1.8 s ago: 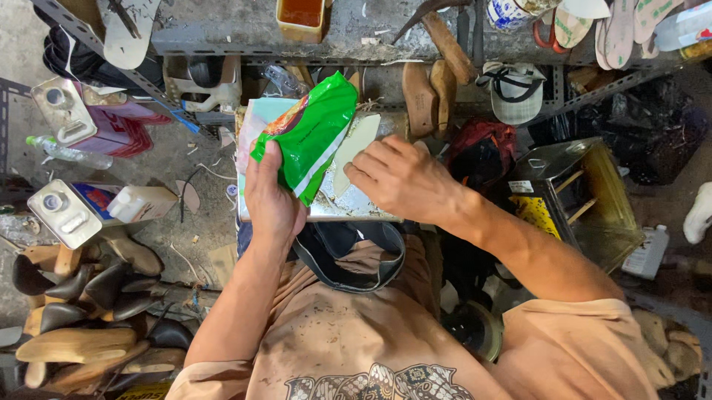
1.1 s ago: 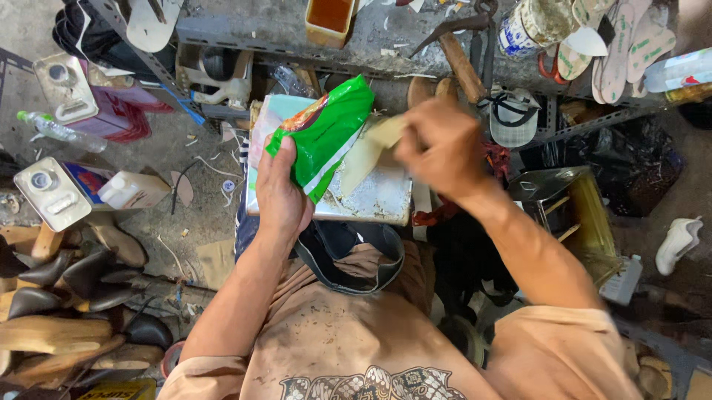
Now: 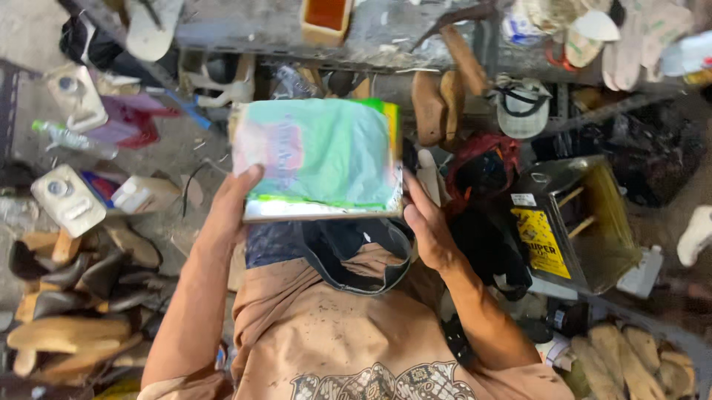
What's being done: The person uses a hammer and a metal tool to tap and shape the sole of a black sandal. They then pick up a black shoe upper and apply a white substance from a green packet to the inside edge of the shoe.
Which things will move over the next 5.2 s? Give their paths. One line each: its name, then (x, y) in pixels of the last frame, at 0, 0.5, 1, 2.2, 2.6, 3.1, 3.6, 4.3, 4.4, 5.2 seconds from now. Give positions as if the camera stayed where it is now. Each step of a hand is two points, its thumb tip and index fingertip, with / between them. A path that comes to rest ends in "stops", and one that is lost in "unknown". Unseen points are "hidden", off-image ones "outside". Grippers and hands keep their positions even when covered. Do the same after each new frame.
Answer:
green plastic packet on a flat board: (317, 156) (171, 228) (186, 243) (205, 255) stops
black sandal upper: (356, 253) (364, 243) (381, 232) (253, 340) (247, 336) (247, 315) (240, 331) (200, 281) (208, 272) (222, 241)
cream-white heel stiffener piece: hidden hidden hidden hidden hidden hidden hidden (443, 226) (447, 211) (300, 180)
left hand: (265, 171)/(266, 168) (164, 273)/(166, 267) (195, 257)/(160, 279) (320, 273)/(319, 274) (324, 268)/(310, 296) (324, 261)/(313, 256) (276, 262)/(257, 246) (261, 253)/(258, 211) (274, 242)/(273, 208) (277, 218)/(274, 191)
right hand: (405, 210)/(402, 170) (395, 277)/(422, 269) (439, 267)/(442, 244) (315, 247)/(314, 240) (340, 227)/(338, 228) (333, 230)/(327, 223) (356, 242)/(344, 218) (449, 235)/(456, 233) (453, 219)/(464, 221) (305, 185)/(309, 177)

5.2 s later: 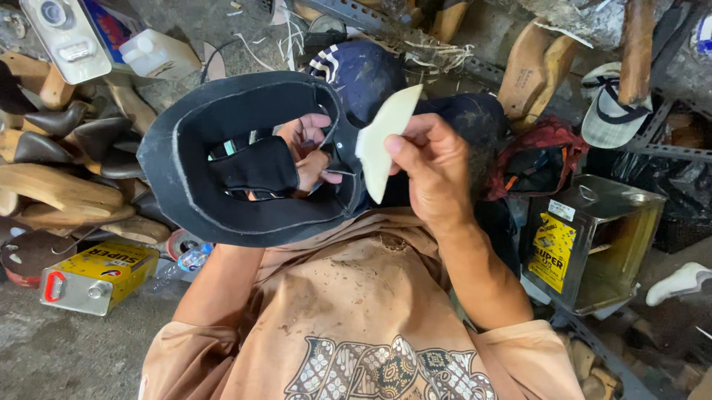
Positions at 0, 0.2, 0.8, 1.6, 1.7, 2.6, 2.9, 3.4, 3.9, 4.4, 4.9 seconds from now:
black sandal upper: (254, 161) (261, 163) (264, 166) (247, 173) (253, 182) (264, 178) (261, 192) (267, 213) (293, 226) (304, 239) (339, 248)
cream-white heel stiffener piece: (384, 139) (354, 156) (353, 148) (355, 151) (364, 162) (376, 212) (381, 220) (381, 215) (383, 222) (387, 234) (388, 241)
left hand: (326, 160)/(332, 125) (328, 160)/(330, 122) (329, 170)/(319, 126) (324, 157)/(326, 136) (338, 167)/(333, 144) (362, 186)/(349, 184) (364, 198)/(361, 178) (360, 195)/(354, 192) (352, 180)/(345, 180) (363, 201)/(352, 204) (374, 225)/(359, 232)
right hand: (389, 148)/(395, 137) (363, 154)/(368, 149) (366, 147)/(368, 142) (364, 162)/(390, 94) (361, 164)/(391, 95) (368, 192)/(386, 134) (373, 194)/(386, 142) (389, 186)/(399, 164) (374, 192)/(380, 149) (375, 205)/(375, 188) (387, 218)/(403, 222)

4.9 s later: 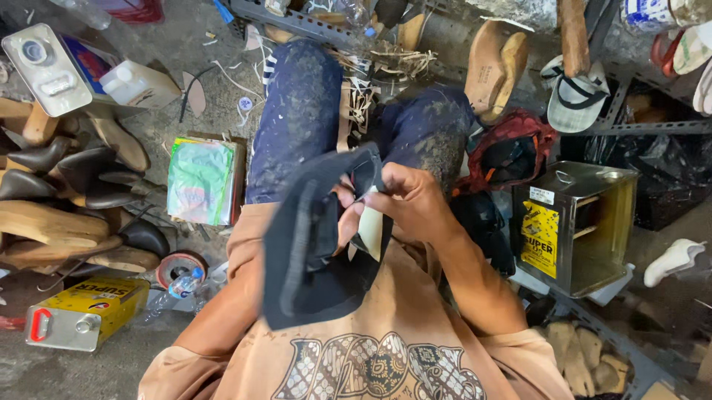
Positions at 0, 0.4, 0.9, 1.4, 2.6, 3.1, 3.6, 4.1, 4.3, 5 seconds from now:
black sandal upper: (323, 236) (275, 231) (319, 271) (314, 289) (317, 283) (315, 293) (332, 291) (341, 295) (343, 297) (330, 290)
cream-white heel stiffener piece: (370, 226) (376, 224) (369, 213) (363, 211) (370, 195) (369, 210) (350, 196) (351, 201) (365, 209) (356, 194)
left hand: (353, 208)/(340, 217) (354, 207)/(339, 208) (362, 216)/(353, 214) (370, 235)/(350, 221) (384, 229)/(377, 218) (342, 208)/(346, 211) (340, 199)/(338, 200) (324, 204)/(332, 213) (322, 209)/(333, 216) (324, 203)/(318, 194)
right hand: (367, 203)/(383, 206) (435, 222)/(372, 193) (365, 221)/(375, 223) (395, 216)/(372, 218) (376, 213)/(374, 188) (391, 204)/(367, 199) (338, 244)/(347, 218) (344, 226)/(367, 218) (341, 231)/(372, 173) (376, 204)/(376, 173)

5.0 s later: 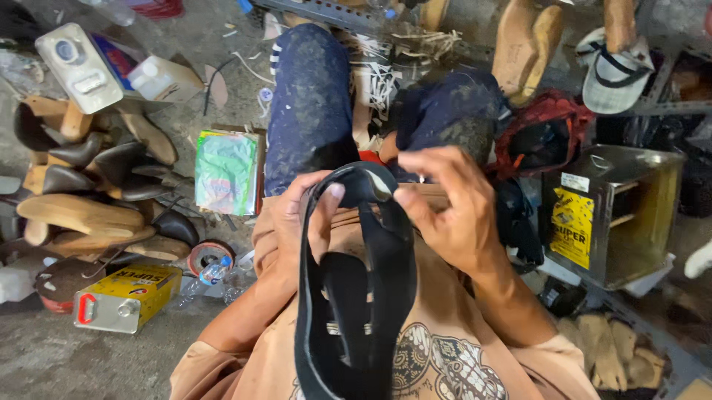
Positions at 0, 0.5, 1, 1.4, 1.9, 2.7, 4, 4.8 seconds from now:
black sandal upper: (354, 280) (358, 281) (363, 286) (358, 276) (354, 276) (360, 273) (379, 186) (411, 198)
left hand: (347, 193)/(340, 184) (320, 197)/(331, 204) (351, 208)/(342, 195) (337, 183)/(325, 175) (330, 186)/(322, 182) (348, 175)/(345, 178) (305, 160)/(347, 155) (396, 153)/(400, 154)
right hand: (401, 194)/(400, 161) (367, 201)/(393, 207) (367, 193)/(371, 188) (395, 199)/(403, 181) (369, 205)/(404, 178) (395, 185)/(377, 160) (447, 208)/(445, 199) (412, 201)/(413, 199)

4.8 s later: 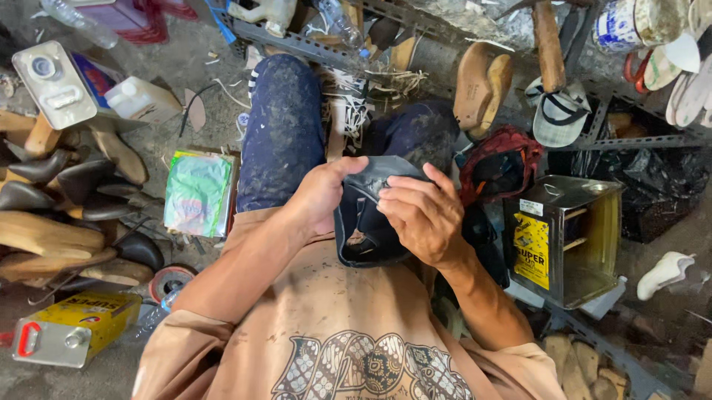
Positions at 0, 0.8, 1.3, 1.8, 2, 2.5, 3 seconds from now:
black sandal upper: (378, 209) (370, 169) (361, 165) (346, 174) (334, 183) (348, 197) (388, 179)
left hand: (365, 169)/(369, 171) (360, 180)/(369, 184) (332, 172)/(328, 186) (320, 223)/(311, 187) (303, 206)/(300, 214) (323, 200)/(325, 205) (193, 132)/(178, 114)
right hand: (376, 207)/(378, 206) (362, 177)/(367, 200) (395, 178)/(374, 207) (317, 200)/(333, 208) (320, 200)/(335, 210) (364, 235)/(389, 179) (424, 196)/(433, 179)

